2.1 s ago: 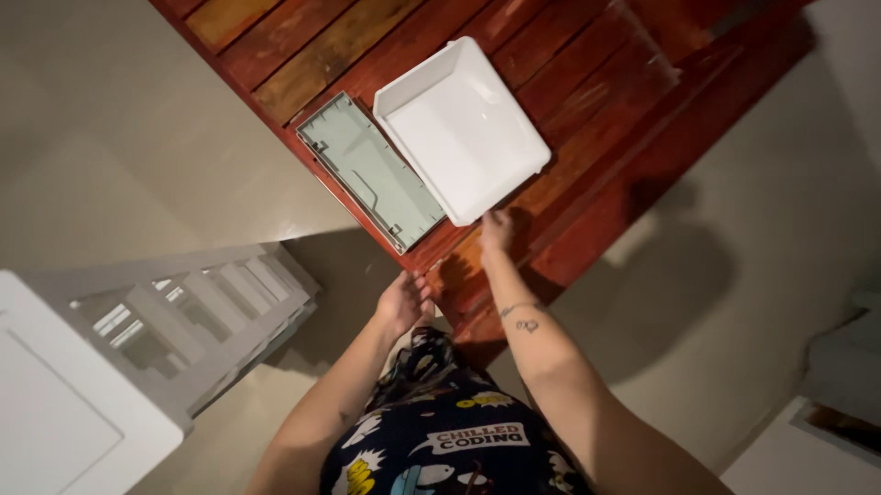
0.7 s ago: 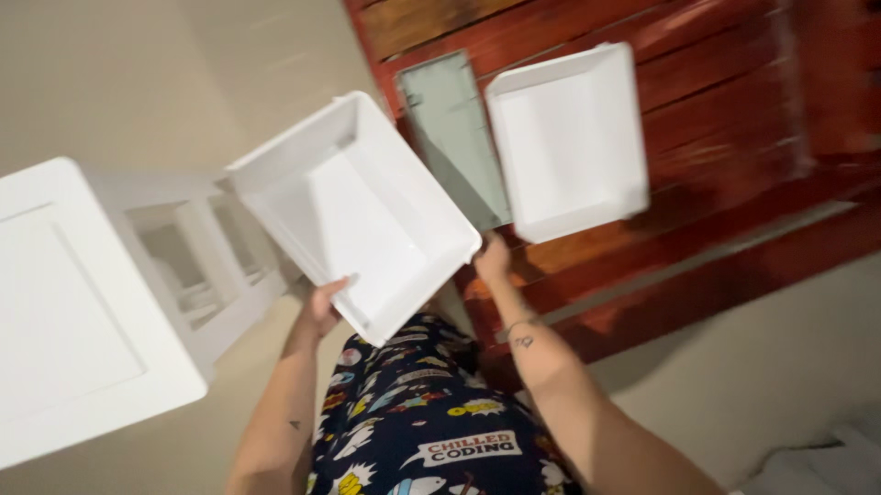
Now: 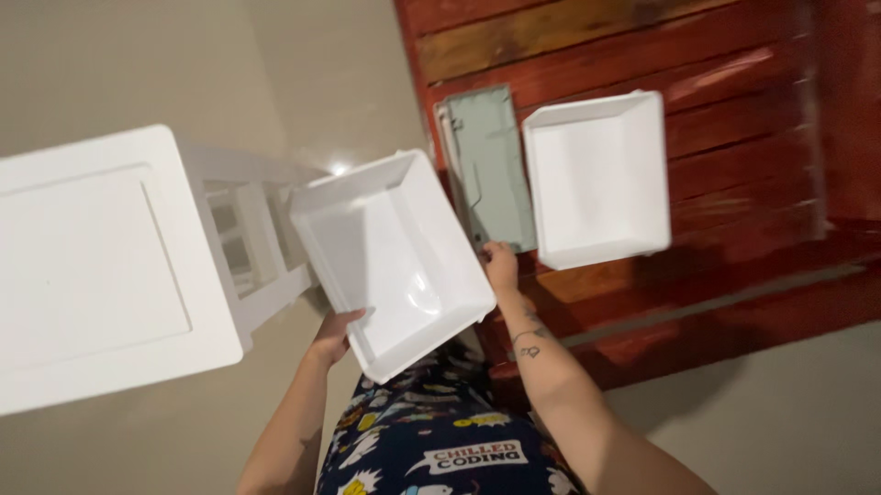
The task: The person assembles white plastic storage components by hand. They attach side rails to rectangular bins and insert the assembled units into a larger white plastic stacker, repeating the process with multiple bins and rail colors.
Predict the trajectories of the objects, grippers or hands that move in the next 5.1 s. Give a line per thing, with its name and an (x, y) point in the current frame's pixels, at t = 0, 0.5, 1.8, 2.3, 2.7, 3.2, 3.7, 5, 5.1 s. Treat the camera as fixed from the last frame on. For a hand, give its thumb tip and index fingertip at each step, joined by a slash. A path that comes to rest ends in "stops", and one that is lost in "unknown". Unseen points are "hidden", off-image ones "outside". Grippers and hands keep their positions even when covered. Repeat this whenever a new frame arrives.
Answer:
white plastic drawer bin: (394, 261) (398, 269) (418, 290) (401, 349) (375, 334) (377, 343) (369, 345) (316, 431) (307, 430)
sage green drawer front panel: (489, 170) (487, 165) (520, 279) (495, 358) (467, 334) (434, 344) (449, 364) (222, 481) (233, 474)
left hand: (365, 309)/(359, 297) (370, 317)/(363, 304) (380, 350)/(374, 324) (350, 410)/(358, 388) (336, 405)/(351, 376) (324, 411)/(351, 389) (379, 450)/(348, 397) outside outside
right hand: (478, 246)/(481, 237) (470, 236)/(476, 220) (544, 387)/(518, 346) (504, 467)/(478, 416) (456, 472)/(466, 410) (492, 439)/(530, 417) (496, 409)/(480, 368) outside outside

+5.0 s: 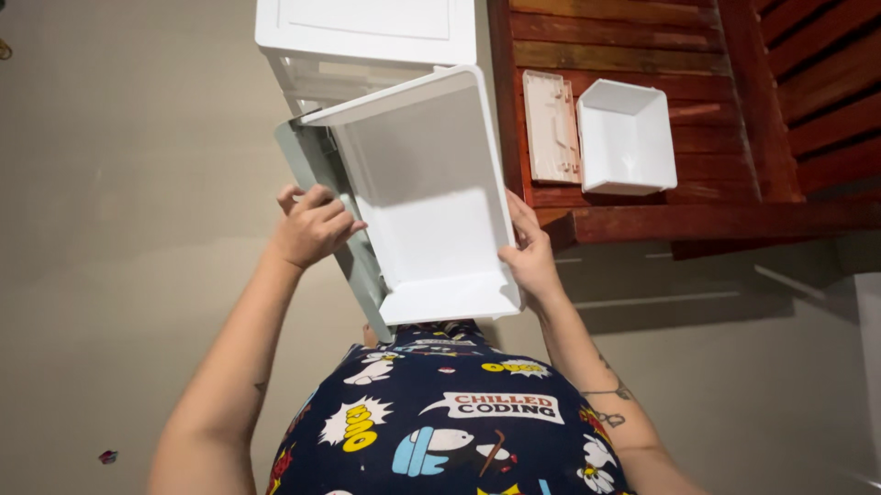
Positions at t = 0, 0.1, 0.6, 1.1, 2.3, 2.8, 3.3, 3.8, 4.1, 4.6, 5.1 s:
white plastic drawer bin: (427, 199) (422, 195) (443, 198) (441, 228) (408, 204) (435, 216) (379, 169) (378, 150) (442, 145) (432, 137) (395, 145)
sage green drawer front panel: (335, 231) (343, 230) (408, 279) (422, 311) (396, 287) (396, 272) (396, 255) (397, 243) (408, 235) (403, 236) (391, 247)
left hand: (361, 221)/(338, 228) (371, 214)/(347, 225) (422, 270)/(391, 277) (349, 263)/(311, 231) (296, 243)/(292, 259) (313, 240)/(293, 237) (295, 235)/(259, 227) (254, 257)/(261, 253) (261, 254)/(272, 250) (248, 242)/(266, 245) (230, 244)/(261, 256)
right hand: (506, 251)/(501, 190) (509, 244)/(503, 187) (533, 200)/(499, 165) (521, 210)/(490, 188) (497, 275)/(498, 281) (519, 231)/(502, 231) (523, 244)/(512, 239) (507, 260)/(528, 239) (540, 247)/(561, 227) (543, 241)/(551, 224) (505, 241)/(533, 203)

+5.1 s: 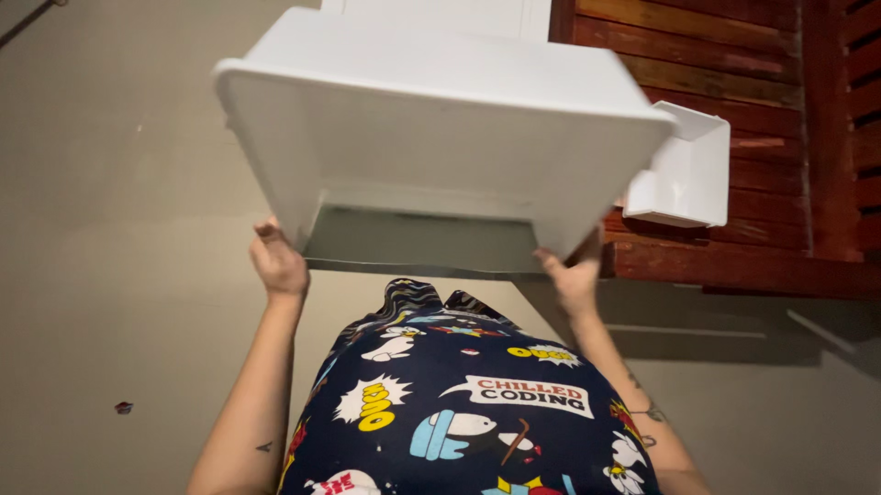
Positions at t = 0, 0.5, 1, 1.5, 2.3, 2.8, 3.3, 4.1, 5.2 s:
white plastic drawer bin: (440, 138) (399, 198) (429, 146) (434, 188) (441, 244) (437, 250) (429, 245) (439, 246) (441, 251)
sage green drawer front panel: (421, 243) (400, 284) (420, 229) (429, 240) (453, 156) (453, 134) (440, 135) (410, 127) (462, 139)
left hand: (258, 221)/(286, 235) (263, 213)/(278, 230) (277, 197)/(284, 181) (285, 164)/(306, 180) (275, 105)/(312, 110) (327, 136)/(326, 100) (317, 138)/(335, 136) (297, 183)/(343, 144) (359, 154)/(324, 96)
right hand: (540, 252)/(574, 216) (499, 296)/(499, 250) (570, 214)/(571, 199) (595, 190)/(561, 197) (600, 151)/(574, 154) (585, 153)/(552, 158) (573, 190)/(562, 149) (484, 188)/(527, 90) (572, 199)/(592, 158)

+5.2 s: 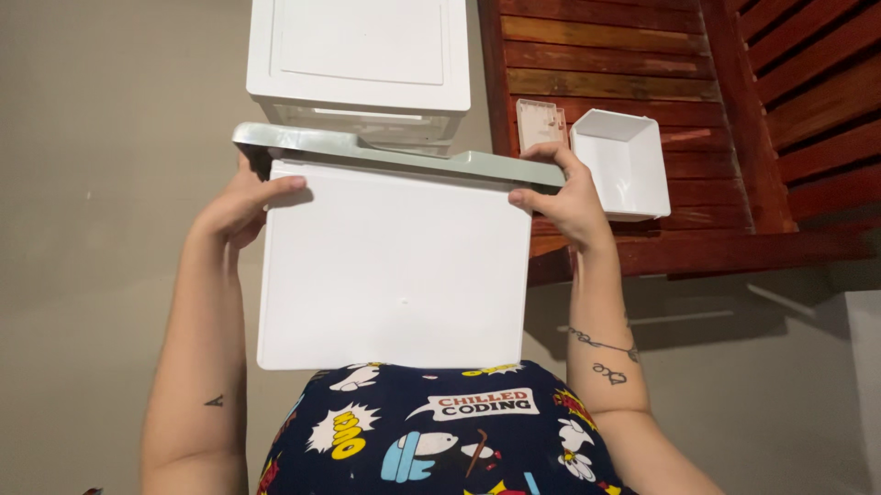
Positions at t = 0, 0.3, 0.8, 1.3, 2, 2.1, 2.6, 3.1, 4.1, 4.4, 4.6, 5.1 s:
white plastic drawer bin: (395, 265) (395, 267) (410, 264) (420, 280) (393, 263) (388, 263) (357, 248) (361, 249) (367, 236) (367, 235) (370, 243) (374, 239)
sage green drawer front panel: (399, 158) (404, 165) (399, 160) (448, 183) (380, 170) (381, 179) (378, 285) (386, 296) (382, 285) (375, 283) (373, 289) (375, 276)
left hand: (303, 185)/(265, 135) (319, 184)/(278, 138) (332, 192)/(286, 131) (371, 229)/(329, 177) (317, 181)/(335, 209) (320, 181)/(332, 205) (268, 215)/(304, 247) (292, 280)/(267, 283) (316, 270)/(295, 272) (309, 266)/(295, 246) (312, 269)/(298, 238) (319, 250)/(294, 212)
right hand: (506, 199)/(520, 159) (508, 211)/(514, 181) (485, 213)/(503, 183) (372, 208)/(367, 178) (424, 195)/(403, 158) (423, 206)/(410, 169) (412, 284)/(399, 220) (421, 286)/(409, 277) (410, 283)/(402, 275) (401, 283)/(401, 273) (431, 250)/(446, 235) (439, 246)/(445, 226)

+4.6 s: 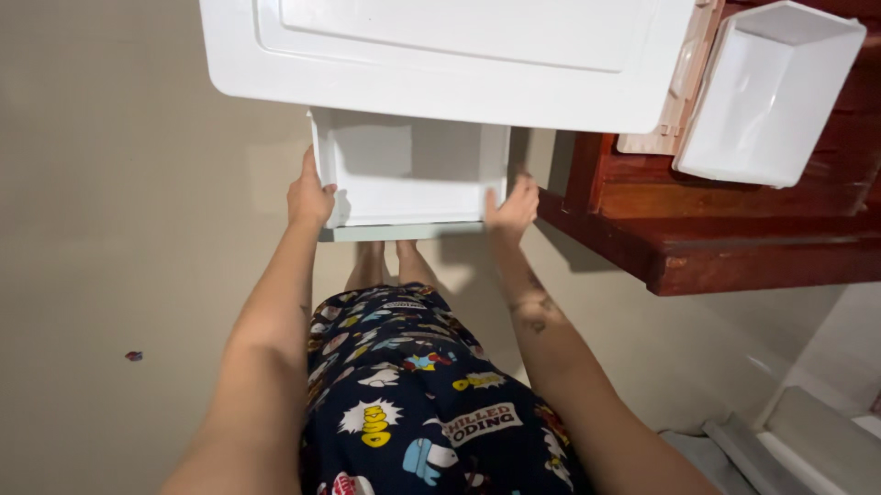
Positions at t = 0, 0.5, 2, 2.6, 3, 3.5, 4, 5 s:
sage green drawer front panel: (409, 231) (413, 212) hidden hidden hidden hidden hidden hidden
white plastic drawer bin: (765, 96) (765, 96) (765, 96) (765, 96) (765, 96) (740, 119) (737, 118) (558, 111)
left hand: (331, 188)/(312, 141) (342, 168)/(306, 105) (293, 138)/(330, 130) (525, 180)/(535, 195) (582, 170)/(584, 183) (576, 172)/(578, 183) (590, 166)/(589, 176) (494, 156)/(468, 158)
right hand: (490, 187)/(515, 170) (500, 175)/(513, 145) (531, 141)/(484, 122) (576, 203)/(552, 196) (677, 195)/(652, 193) (652, 193)/(658, 203) (644, 201)/(650, 200) (589, 153)/(586, 151)

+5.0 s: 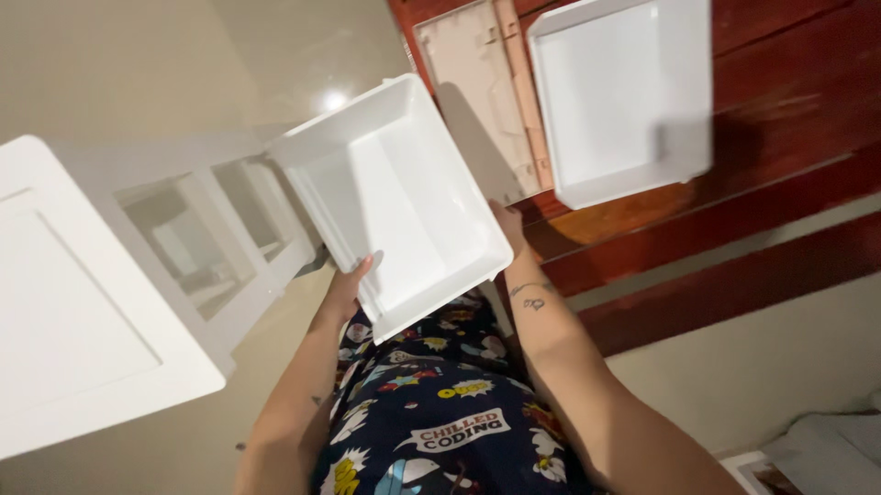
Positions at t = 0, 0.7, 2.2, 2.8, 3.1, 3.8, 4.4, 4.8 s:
white plastic drawer bin: (391, 206) (391, 205) (472, 249) (466, 480) outside outside outside outside
pale beige drawer front panel: (478, 103) (484, 116) (417, 384) outside outside outside outside outside
left hand: (373, 256)/(370, 250) (370, 260)/(365, 255) (430, 309)/(426, 293) (441, 422)/(447, 391) (368, 484)/(360, 459) outside/(413, 471) outside outside
right hand: (473, 206)/(474, 200) (481, 218)/(487, 204) (565, 437)/(546, 372) outside outside outside outside outside

